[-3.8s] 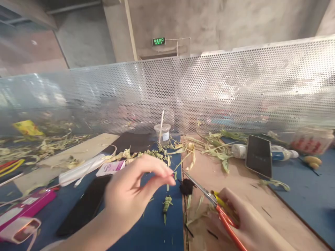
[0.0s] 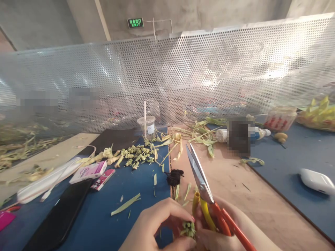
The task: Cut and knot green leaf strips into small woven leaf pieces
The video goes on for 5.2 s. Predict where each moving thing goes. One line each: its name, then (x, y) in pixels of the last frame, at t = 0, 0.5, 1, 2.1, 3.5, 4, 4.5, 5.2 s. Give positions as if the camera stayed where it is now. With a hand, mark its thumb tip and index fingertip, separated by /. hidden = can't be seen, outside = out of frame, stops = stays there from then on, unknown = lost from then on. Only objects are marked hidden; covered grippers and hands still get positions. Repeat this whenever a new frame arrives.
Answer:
scissors with red and yellow handles: (209, 199) (211, 201) (213, 204) (212, 205) (212, 203) (211, 202) (211, 204) (207, 197)
small green woven leaf piece: (188, 229) (189, 228) (190, 226) (192, 228) (196, 234) (188, 221) (191, 226) (162, 187)

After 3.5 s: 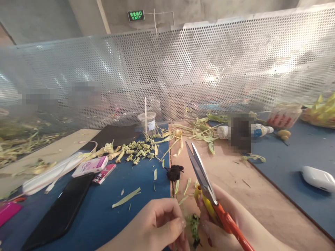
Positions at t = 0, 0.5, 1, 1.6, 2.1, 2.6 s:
scissors with red and yellow handles: (211, 197) (210, 197) (210, 198) (206, 192) (203, 204) (200, 206)
small green woven leaf piece: (194, 227) (187, 214) (190, 220) (161, 181) (158, 183) (159, 185)
left hand: (189, 218)/(182, 235) (193, 221)/(187, 214) (196, 228)/(190, 219) (164, 185)/(159, 181) (160, 188)/(152, 181) (162, 190)/(153, 184)
right hand: (198, 236)/(200, 211) (197, 221)/(201, 214) (196, 227)/(200, 215) (203, 222)/(215, 217) (201, 231)/(211, 218) (196, 235)/(216, 217)

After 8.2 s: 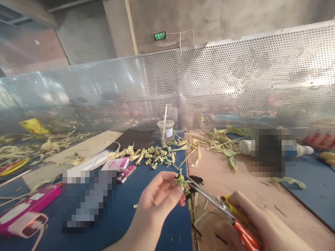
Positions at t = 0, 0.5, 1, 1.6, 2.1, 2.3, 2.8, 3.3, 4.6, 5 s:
small green woven leaf piece: (182, 183) (185, 187) (189, 193) (191, 197) (192, 197) (192, 197) (192, 199) (192, 200) (193, 201) (194, 202)
left hand: (182, 187)/(180, 183) (184, 188)/(185, 185) (188, 192)/(189, 189) (193, 197)/(193, 195) (192, 197)/(191, 196) (192, 195)/(189, 196) (192, 197)/(191, 194) (195, 201)/(190, 201) stops

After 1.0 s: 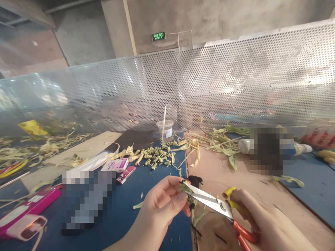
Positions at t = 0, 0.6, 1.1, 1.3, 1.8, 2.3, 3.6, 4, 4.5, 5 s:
scissors with red and yellow handles: (225, 208) (225, 206) (225, 205) (225, 204) (226, 206) (225, 206) (224, 207) (223, 206) (220, 202) (220, 203)
small green woven leaf piece: (188, 193) (191, 197) (191, 197) (191, 197) (191, 199) (191, 200) (192, 201) (193, 202) stops
left hand: (187, 192)/(188, 189) (192, 197)/(192, 195) (191, 197)/(190, 196) (191, 195)/(189, 196) (191, 197)/(190, 194) (194, 201)/(189, 201) (195, 202)/(191, 202) (195, 200)/(191, 201) (197, 201)/(192, 203) (199, 205)/(195, 206)
right hand: (233, 220)/(233, 210) (239, 216)/(233, 204) (239, 214)/(234, 205) (240, 212)/(234, 204) (242, 217)/(234, 203) (243, 216)/(235, 204) (242, 218)/(235, 205) (242, 217)/(235, 204) (238, 216)/(232, 203) (238, 215)/(233, 203)

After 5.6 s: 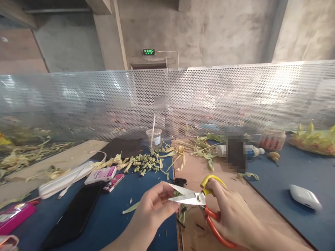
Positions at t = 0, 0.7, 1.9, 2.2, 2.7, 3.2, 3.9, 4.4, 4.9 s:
scissors with red and yellow handles: (200, 199) (207, 189) (205, 188) (211, 190) (207, 195) (204, 197) (202, 187) stops
small green woven leaf piece: (180, 197) (177, 189) (172, 184) (186, 201) (188, 203) (189, 205) stops
left hand: (181, 198)/(178, 200) (178, 190)/(177, 193) (176, 187)/(173, 190) (193, 205)/(185, 207) (198, 211)/(192, 212) (197, 214)/(193, 212) (198, 212)/(190, 210) stops
right hand: (212, 211)/(206, 195) (212, 201)/(208, 188) (203, 203)/(210, 206) (198, 201)/(200, 195) (194, 213)/(204, 201) (195, 219)/(203, 203) (194, 209)/(201, 202) (195, 209)/(201, 203) (192, 210)/(198, 203)

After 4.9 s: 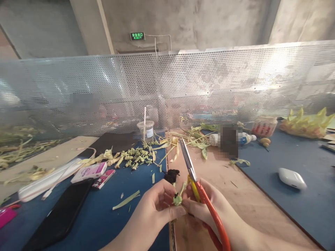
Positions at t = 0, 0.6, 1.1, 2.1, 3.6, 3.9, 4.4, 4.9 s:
scissors with red and yellow handles: (193, 178) (198, 176) (197, 178) (190, 190) (192, 195) stops
small green woven leaf piece: (177, 199) (181, 195) (172, 186) (164, 179) stops
left hand: (186, 206)/(177, 202) (184, 201)/(183, 199) (173, 190)/(174, 188) (163, 181)/(165, 183) (163, 182)/(163, 182) stops
right hand: (182, 203)/(189, 195) (185, 195)/(194, 190) (189, 192)/(192, 195) (192, 209)/(196, 207) (193, 217)/(203, 214) (198, 216)/(204, 214) (199, 214)/(203, 213) (197, 212)/(206, 212)

